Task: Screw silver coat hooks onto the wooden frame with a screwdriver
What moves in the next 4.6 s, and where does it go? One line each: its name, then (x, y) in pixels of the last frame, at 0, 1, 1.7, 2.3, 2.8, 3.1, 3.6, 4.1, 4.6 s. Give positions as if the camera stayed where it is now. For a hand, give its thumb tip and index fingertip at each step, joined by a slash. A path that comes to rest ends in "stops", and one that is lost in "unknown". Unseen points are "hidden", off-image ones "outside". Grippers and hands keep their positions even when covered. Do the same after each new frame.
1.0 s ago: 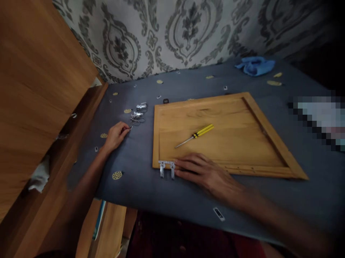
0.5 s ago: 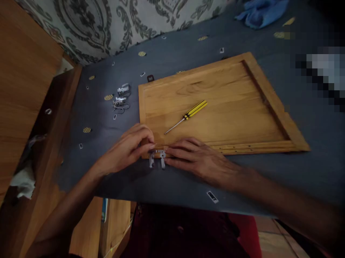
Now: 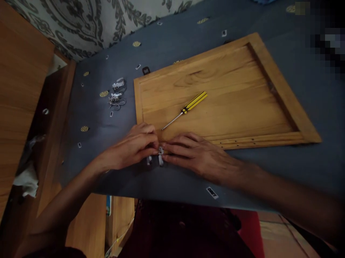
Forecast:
left hand: (159, 150)/(156, 152) (160, 150)/(156, 152) (160, 150)/(156, 152) (160, 150)/(155, 152) (160, 149)/(155, 152) (161, 150)/(155, 152) (160, 149)/(155, 152) (151, 155)/(151, 140) (151, 165)/(154, 162)

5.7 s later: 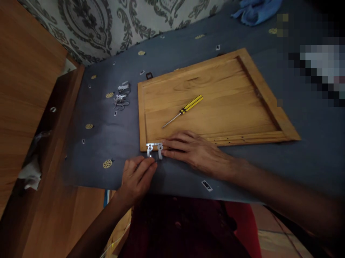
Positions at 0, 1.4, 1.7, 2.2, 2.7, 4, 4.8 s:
left hand: (151, 167)/(157, 164) (158, 144)/(161, 145) (159, 145)/(163, 145) (156, 147)/(162, 144) (162, 160)/(158, 142) (164, 159)/(161, 144) (164, 159)/(160, 146)
right hand: (172, 153)/(159, 154) (170, 155)/(161, 153) (170, 156)/(161, 153) (170, 156)/(161, 154) (169, 157)/(161, 155) (180, 152)/(163, 152) (182, 106)/(189, 102)

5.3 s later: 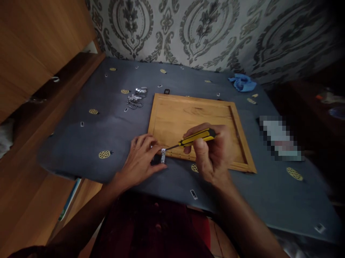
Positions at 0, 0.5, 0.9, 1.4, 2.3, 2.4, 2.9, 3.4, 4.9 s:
yellow and black screwdriver: (187, 141) (180, 144) (181, 145) (181, 140) (179, 135) (179, 135) (184, 138) (191, 136) (190, 139)
right hand: (194, 140)/(192, 134) (184, 143)/(183, 141) (181, 146)/(182, 141) (180, 138)/(177, 125) (178, 135)/(177, 135) (176, 136)/(182, 135) (182, 140)/(181, 138) (192, 132)/(197, 133) (187, 141)/(194, 134)

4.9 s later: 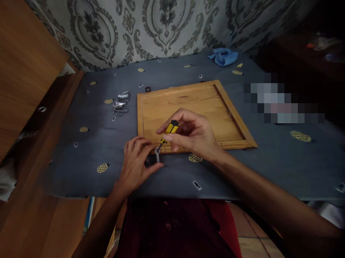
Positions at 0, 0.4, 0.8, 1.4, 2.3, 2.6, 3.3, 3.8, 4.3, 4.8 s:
right hand: (161, 140)/(170, 129) (162, 133)/(176, 126) (163, 132)/(169, 124) (164, 135)/(165, 124) (165, 131)/(173, 128) (165, 132)/(166, 126) (164, 136)/(159, 128) (168, 131)/(174, 124) (165, 132)/(164, 128) (167, 143)/(164, 131)

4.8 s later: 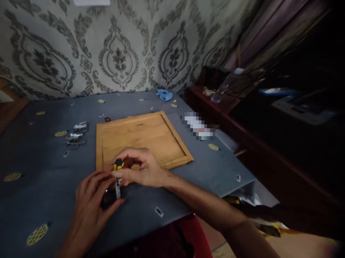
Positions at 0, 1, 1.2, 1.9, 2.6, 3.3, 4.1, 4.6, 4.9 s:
right hand: (109, 182)/(113, 166) (110, 172)/(117, 163) (109, 174)/(116, 164) (105, 177)/(114, 166) (110, 169)/(123, 161) (106, 177)/(116, 168) (106, 176)/(117, 169) (106, 175)/(120, 167) (108, 174)/(122, 165)

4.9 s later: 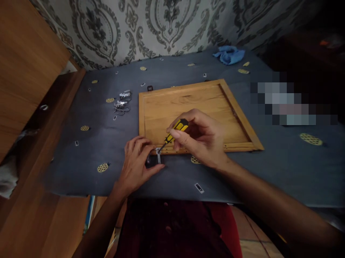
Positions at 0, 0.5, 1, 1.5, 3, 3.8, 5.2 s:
right hand: (165, 138)/(177, 132) (162, 142)/(170, 135) (164, 142)/(170, 136) (164, 147)/(169, 138) (163, 145)/(167, 139) (165, 138)/(180, 134) (162, 135)/(180, 136)

